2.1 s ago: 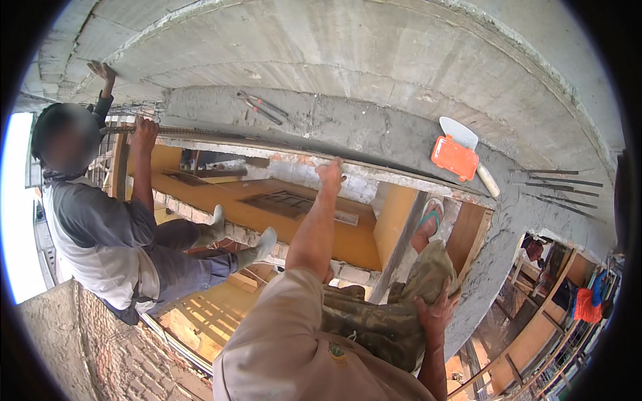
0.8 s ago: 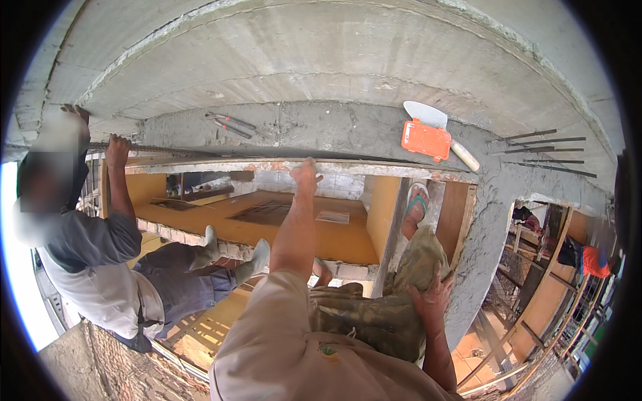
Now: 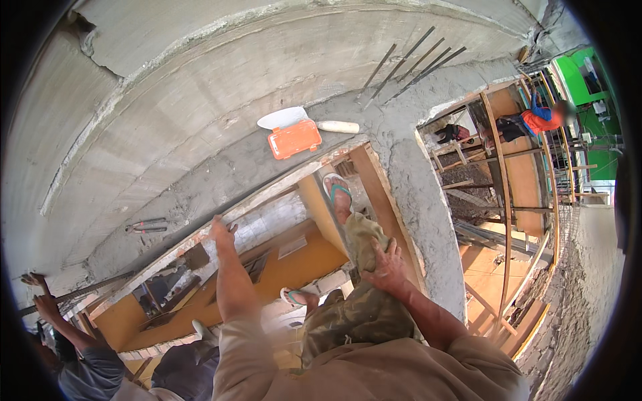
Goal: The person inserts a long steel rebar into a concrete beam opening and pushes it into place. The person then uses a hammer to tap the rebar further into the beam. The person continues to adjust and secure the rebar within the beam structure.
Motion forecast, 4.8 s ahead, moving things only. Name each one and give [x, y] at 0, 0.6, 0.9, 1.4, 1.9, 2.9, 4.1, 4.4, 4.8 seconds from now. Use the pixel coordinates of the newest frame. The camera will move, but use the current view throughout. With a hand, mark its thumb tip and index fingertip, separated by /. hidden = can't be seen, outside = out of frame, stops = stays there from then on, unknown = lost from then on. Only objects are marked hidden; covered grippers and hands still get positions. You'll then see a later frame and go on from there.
right hand: [365, 275]/[376, 239] [369, 271]/[377, 233] [372, 268]/[379, 229] [375, 265]/[381, 227] stops

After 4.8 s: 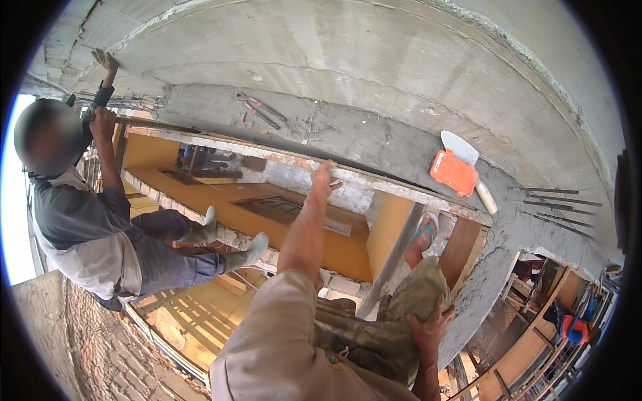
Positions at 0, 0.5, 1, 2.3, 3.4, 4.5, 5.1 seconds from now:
long cement-stained wooden plank: [311, 164] [313, 165] [312, 167] [317, 167] [311, 164] [315, 177] [313, 175]
left hand: [335, 163]/[331, 165] [333, 164]/[329, 166] [330, 168]/[330, 171] [329, 169]/[328, 171] [336, 160]/[333, 159] [326, 175]/[325, 174] [330, 168]/[327, 167]

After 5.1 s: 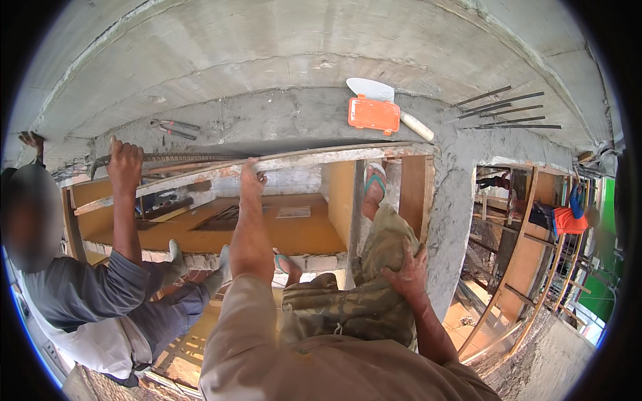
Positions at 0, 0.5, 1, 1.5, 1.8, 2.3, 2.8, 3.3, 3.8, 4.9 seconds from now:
hooked steel rebar pry bar: [171, 157] [171, 157] [171, 157] [171, 157] [171, 157] [171, 157] [171, 157] [58, 95] [187, 55] [531, 312]
long cement-stained wooden plank: [239, 168] [252, 199] [248, 167] [245, 169] [233, 174] [250, 150] stops
left hand: [257, 157]/[254, 157] [263, 191]/[263, 192] [262, 162]/[262, 165] [261, 159]/[262, 164] [243, 166]/[242, 176] [37, 135]/[31, 163] [48, 92]/[39, 123] [53, 124]/[61, 134] [137, 187]/[152, 210] [228, 274]/[221, 271]

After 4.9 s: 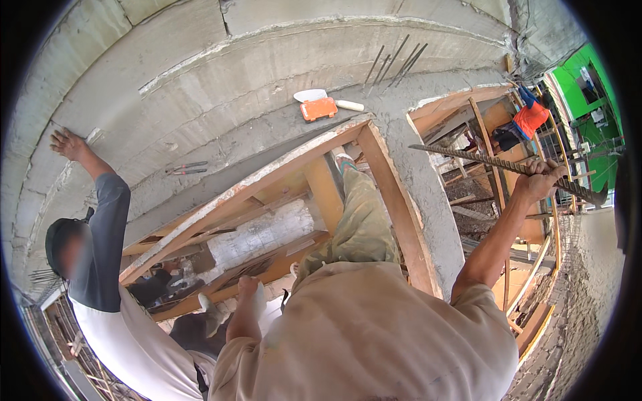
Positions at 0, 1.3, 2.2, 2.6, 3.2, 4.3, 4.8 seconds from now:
hooked steel rebar pry bar: [507, 164] [499, 176] [498, 174] [494, 170] [499, 172] [506, 183] [499, 174]
long cement-stained wooden plank: [241, 190] [241, 190] [241, 190] [241, 190] [241, 190] [243, 185] [224, 217]
left hand: [261, 279]/[254, 282] [276, 264]/[275, 270] [282, 261]/[279, 264] [283, 259]/[281, 261] [283, 252]/[279, 254] [279, 161]/[277, 155] [250, 209]/[244, 196]
right hand: [565, 168]/[547, 162] [555, 177]/[547, 187] [556, 173]/[549, 186] [556, 168]/[550, 178] [557, 168]/[551, 181] [568, 161]/[561, 173] [568, 153]/[563, 167]

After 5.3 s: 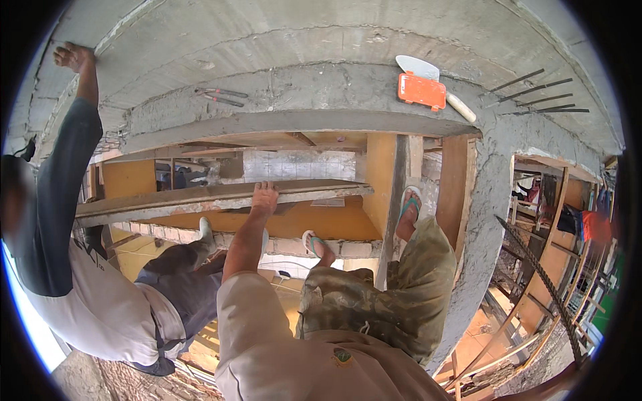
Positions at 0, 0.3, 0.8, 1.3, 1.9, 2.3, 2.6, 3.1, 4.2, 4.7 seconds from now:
hooked steel rebar pry bar: [547, 279] [539, 267] [526, 250] [542, 271] [575, 331] [565, 346] [559, 355] [513, 383] [473, 367] outside
long cement-stained wooden plank: [236, 195] [222, 198] [208, 194] [138, 211] stops
left hand: [273, 195]/[272, 189] [273, 200]/[271, 195] [274, 191]/[272, 187] [311, 207]/[310, 203] [356, 131]/[351, 102] [361, 238]/[362, 220] [311, 261]/[312, 249] [337, 227]/[337, 210] [477, 315]/[504, 296] [491, 360]/[490, 349]

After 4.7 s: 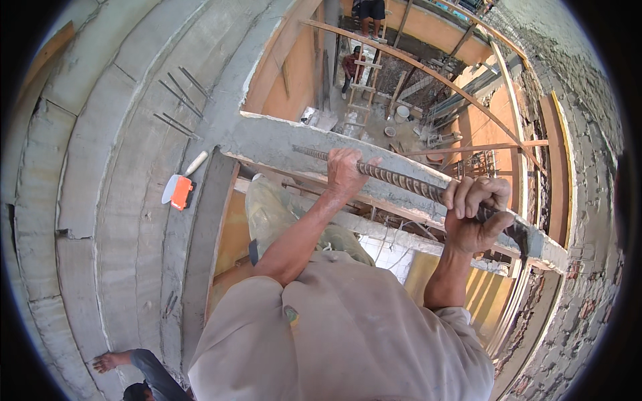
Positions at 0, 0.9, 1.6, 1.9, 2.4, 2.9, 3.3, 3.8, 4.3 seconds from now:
hooked steel rebar pry bar: [406, 182] [396, 169] [414, 157] [384, 149] [379, 132] [418, 96] [377, 91] [369, 86] [348, 103]
brown wooden formwork board: [376, 203] [376, 203] [376, 203] [376, 203] [376, 203] [376, 203] [327, 190] [333, 196] [318, 186]
left hand: [376, 161]/[358, 166] [380, 171]/[373, 168] [396, 158]/[387, 160] [377, 159]/[373, 158] [373, 143]/[365, 146] [384, 113]/[373, 122] [371, 119]/[364, 120] [364, 107]/[356, 106] [354, 137]/[345, 140]
right hand: [512, 224]/[483, 181] [533, 155]/[487, 142] unknown

